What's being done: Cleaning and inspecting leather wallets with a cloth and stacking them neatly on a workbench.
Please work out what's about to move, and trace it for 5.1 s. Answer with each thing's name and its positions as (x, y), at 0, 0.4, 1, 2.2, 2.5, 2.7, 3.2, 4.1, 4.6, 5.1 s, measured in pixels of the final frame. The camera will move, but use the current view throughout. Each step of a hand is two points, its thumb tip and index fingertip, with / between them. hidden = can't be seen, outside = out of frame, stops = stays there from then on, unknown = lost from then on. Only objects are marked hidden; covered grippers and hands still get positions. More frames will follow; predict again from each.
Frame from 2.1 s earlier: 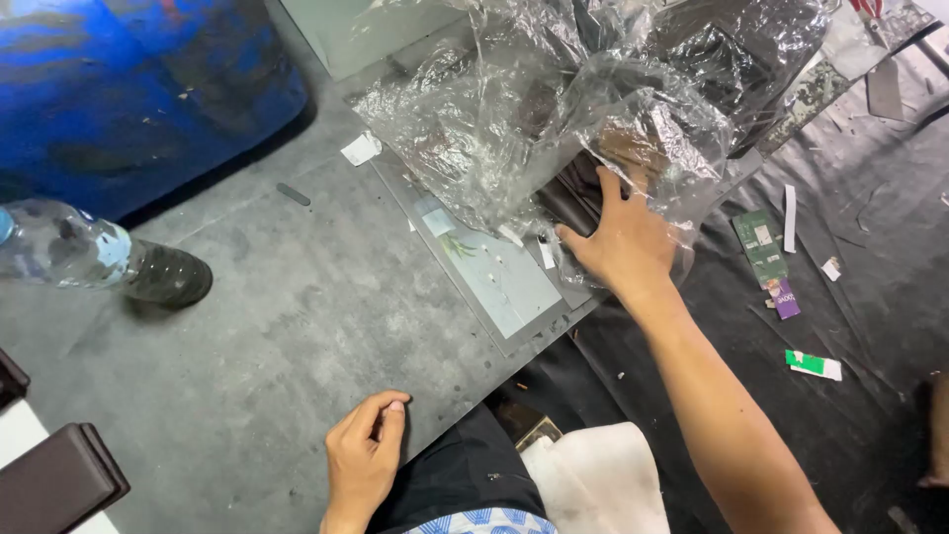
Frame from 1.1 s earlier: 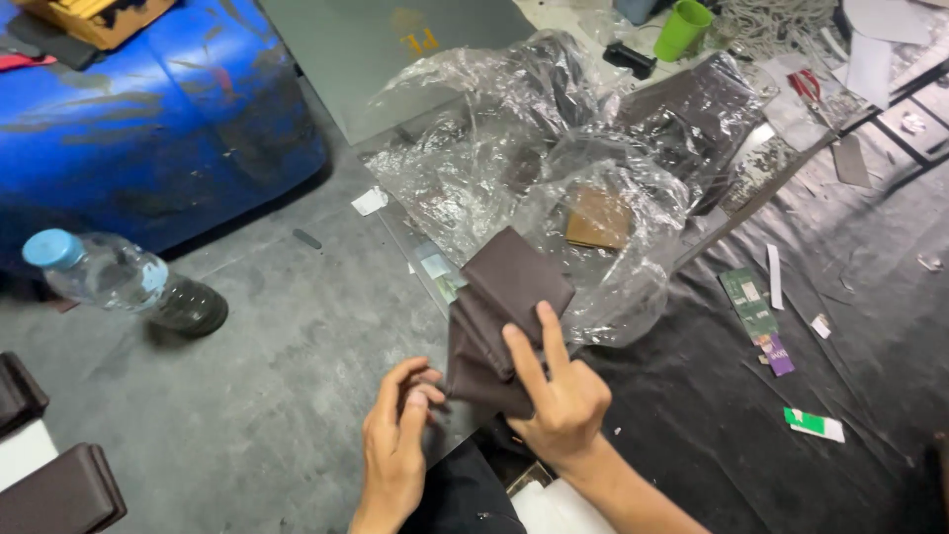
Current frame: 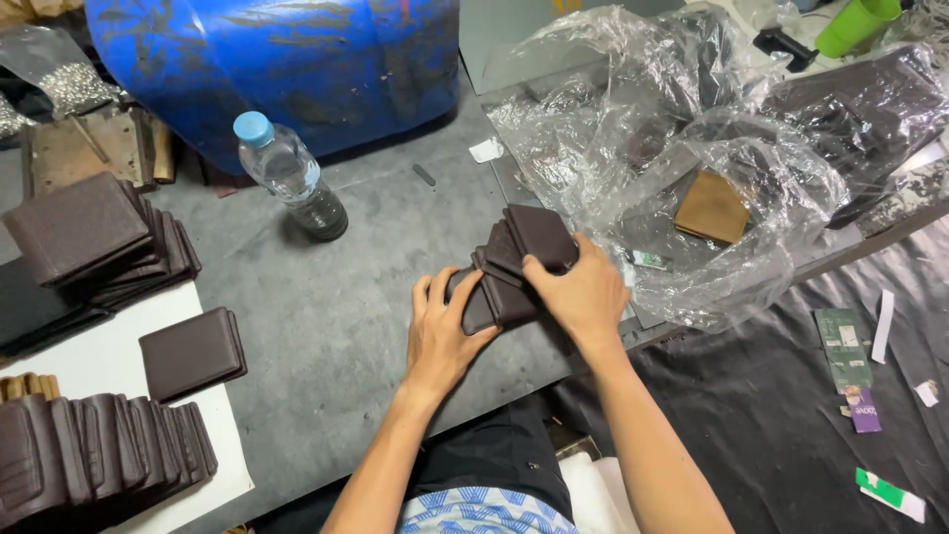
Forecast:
dark brown bifold wallet: hidden (461, 315) (355, 376) (315, 377) (325, 373) (341, 377) (345, 388) (345, 418) (350, 389) (366, 415)
small beige cloth: hidden hidden hidden hidden (378, 344) (407, 340) (331, 491) hidden hidden (343, 360)
left hand: (495, 330)/(477, 272) (412, 356)/(416, 315) (303, 380)/(339, 336) (238, 393)/(285, 339) (285, 399)/(305, 351) (285, 404)/(306, 343) (276, 381)/(334, 331) (295, 381)/(344, 343) (297, 373)/(335, 328) (321, 372)/(370, 342)
right hand: (523, 260)/(576, 239) (494, 369)/(477, 346) outside/(320, 430) (334, 499)/(311, 441) (370, 404)/(391, 333) (386, 363)/(406, 319) (308, 508)/(294, 431) (305, 383)/(289, 343) (377, 367)/(375, 325) (343, 371)/(347, 306)

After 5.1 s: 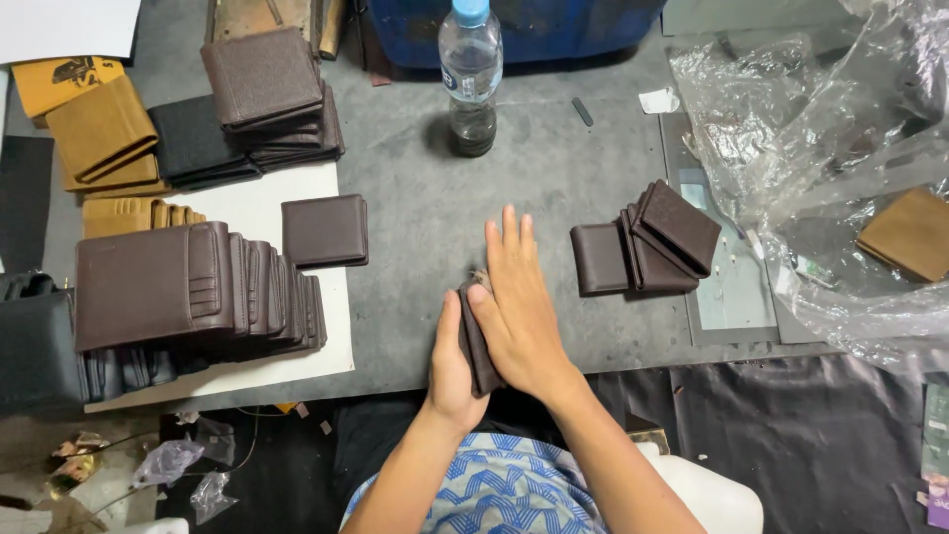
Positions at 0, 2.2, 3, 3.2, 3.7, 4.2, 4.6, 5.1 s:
dark brown bifold wallet: (479, 338) (538, 352) (432, 352) (420, 358) (439, 358) (435, 345) (437, 330) (448, 352)
small beige cloth: (477, 277) hidden (529, 384) (566, 374) (492, 346) (463, 333) (449, 357) (459, 358)
left hand: (448, 283)/(497, 269) outside/(388, 518) (360, 326)/(462, 312) (368, 335)/(453, 322) (408, 330)/(418, 302) (401, 323)/(433, 295) (400, 323)/(470, 315) (418, 334)/(474, 317)
right hand: (476, 288)/(493, 225) (559, 357)/(557, 335) (494, 391)/(490, 388) (564, 377)/(564, 319) (459, 331)/(468, 325) (481, 338)/(470, 319) (443, 377)/(422, 379) (481, 350)/(458, 349)

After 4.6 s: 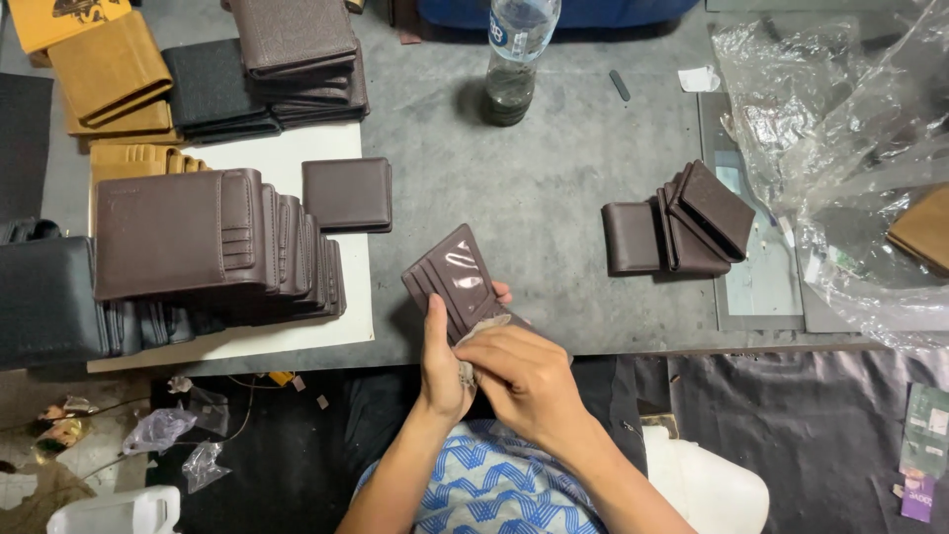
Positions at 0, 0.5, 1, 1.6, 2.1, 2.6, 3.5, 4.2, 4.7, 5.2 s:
dark brown bifold wallet: (467, 306) (478, 328) (470, 326) (464, 330) (468, 333) (465, 331) (478, 354) (491, 359) (474, 332) (462, 343)
small beige cloth: (483, 332) (491, 334) (614, 339) (684, 403) hidden hidden (492, 356) (519, 258) (480, 308) (474, 338)
left hand: (431, 296)/(500, 292) (448, 308)/(504, 294) (397, 295)/(481, 279) (385, 297)/(483, 279) (393, 302)/(489, 287) (398, 303)/(484, 289) (442, 298)/(460, 277) (438, 282)/(481, 266) (402, 293)/(488, 281) (386, 305)/(491, 300)
right hand: (476, 353)/(456, 354) (514, 328)/(490, 325) (617, 319)/(613, 335) (736, 403)/(723, 299) unknown

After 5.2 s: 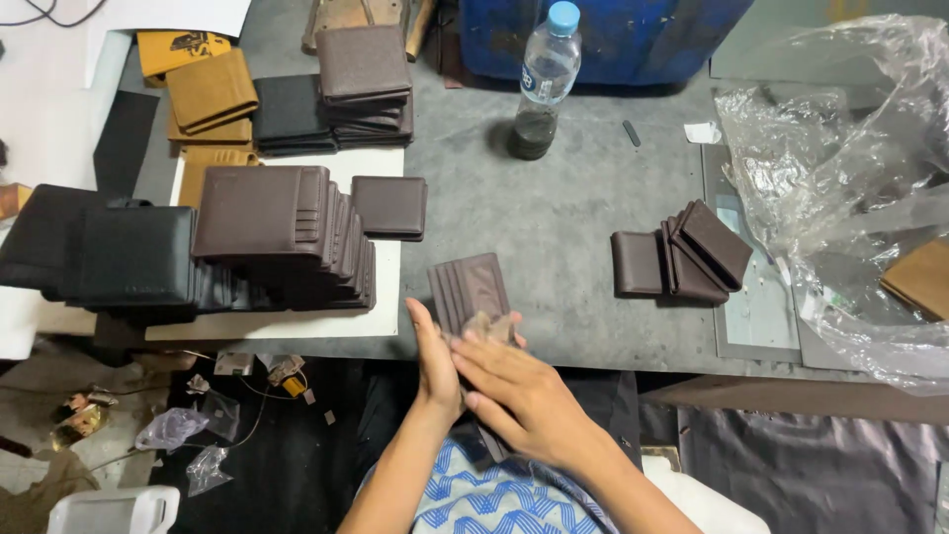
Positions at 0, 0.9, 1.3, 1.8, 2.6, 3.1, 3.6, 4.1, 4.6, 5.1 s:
dark brown bifold wallet: (477, 341) (477, 311) (458, 295) (454, 300) (464, 293) (565, 327) (507, 354) stops
small beige cloth: (489, 329) (531, 325) (503, 307) (522, 315) (564, 389) (561, 360) (558, 329) (553, 326) (548, 323) (544, 320)
left hand: (414, 300)/(506, 307) (446, 283)/(485, 271) (415, 277)/(466, 255) (404, 279)/(460, 259) (407, 281)/(455, 251) (392, 314)/(496, 281) (547, 350)/(490, 250) (534, 339)/(507, 262) (523, 331)/(510, 267) (522, 331)/(503, 263)
right hand: (472, 394)/(452, 357) (541, 331)/(535, 318) (467, 380)/(477, 320) (495, 395)/(495, 337) (586, 370)/(563, 364) (622, 277)/(620, 309) (545, 294)/(549, 319) (553, 300)/(550, 330) (570, 309)/(558, 305) (535, 320)/(537, 312)

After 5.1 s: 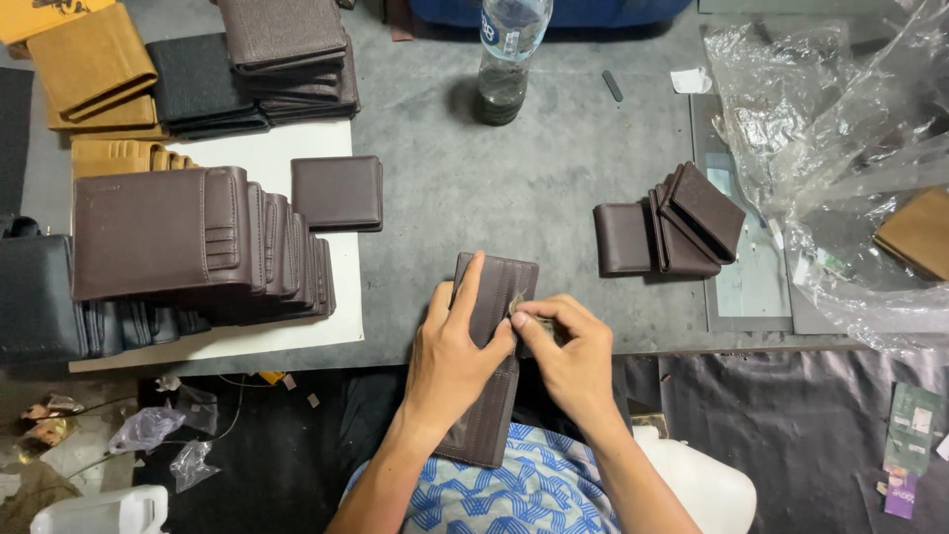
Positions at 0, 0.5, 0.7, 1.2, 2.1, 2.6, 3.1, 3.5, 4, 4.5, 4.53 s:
dark brown bifold wallet: (486, 359) (484, 366) (483, 366) (482, 354) (481, 343) (473, 331) (487, 302) (472, 290) (482, 290) (455, 278) (457, 280)
small beige cloth: (526, 313) (536, 305) (534, 310) (562, 276) (523, 323) (526, 330) (528, 337) (526, 316) (527, 306) (526, 325) (525, 323)
left hand: (503, 330)/(477, 254) (503, 340)/(459, 249) (503, 343)/(460, 253) (498, 331)/(445, 245) (494, 325)/(443, 241) (475, 281)/(410, 233) (505, 310)/(438, 244) (495, 302)/(419, 238) (472, 286)/(449, 264) (457, 268)/(401, 236) (468, 271)/(405, 237)
right hand: (517, 314)/(519, 305) (514, 313)/(539, 269) (515, 321)/(533, 277) (580, 280)/(567, 253) (512, 321)/(509, 318) (522, 345)/(500, 347) (529, 328)/(510, 332) (512, 317)/(521, 311) (507, 305)/(516, 307) (524, 324)/(523, 310) (524, 321)/(524, 301)

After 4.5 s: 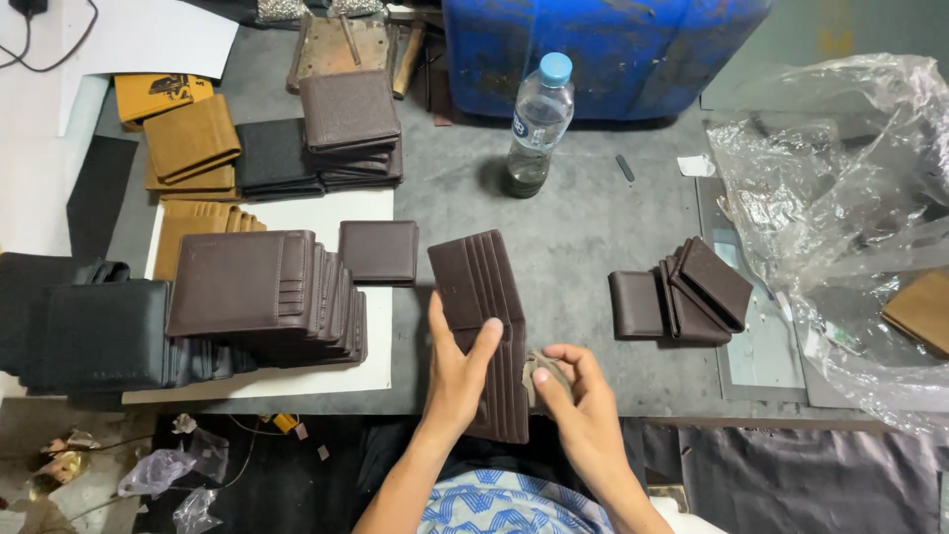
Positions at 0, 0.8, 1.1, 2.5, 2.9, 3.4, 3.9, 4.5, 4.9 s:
dark brown bifold wallet: (480, 332) (490, 347) (499, 331) (497, 319) (495, 317) (490, 321) (492, 321) (492, 309) (514, 328)
small beige cloth: (543, 375) (516, 348) (541, 330) (532, 285) (519, 319) (517, 320) (487, 410) (578, 390) (550, 340)
left hand: (492, 323)/(434, 291) (500, 350)/(471, 286) (510, 340)/(466, 273) (496, 318)/(485, 280) (499, 316)/(484, 279) (496, 320)/(483, 279) (497, 319)/(481, 280) (487, 311)/(503, 284) (488, 313)/(493, 287)
right hand: (542, 373)/(542, 355) (546, 380)/(520, 350) (562, 355)/(550, 330) (556, 302)/(525, 278) (538, 338)/(504, 319) (535, 355)/(507, 330) (512, 430)/(478, 418) (597, 399)/(590, 378) (562, 373)/(552, 348)

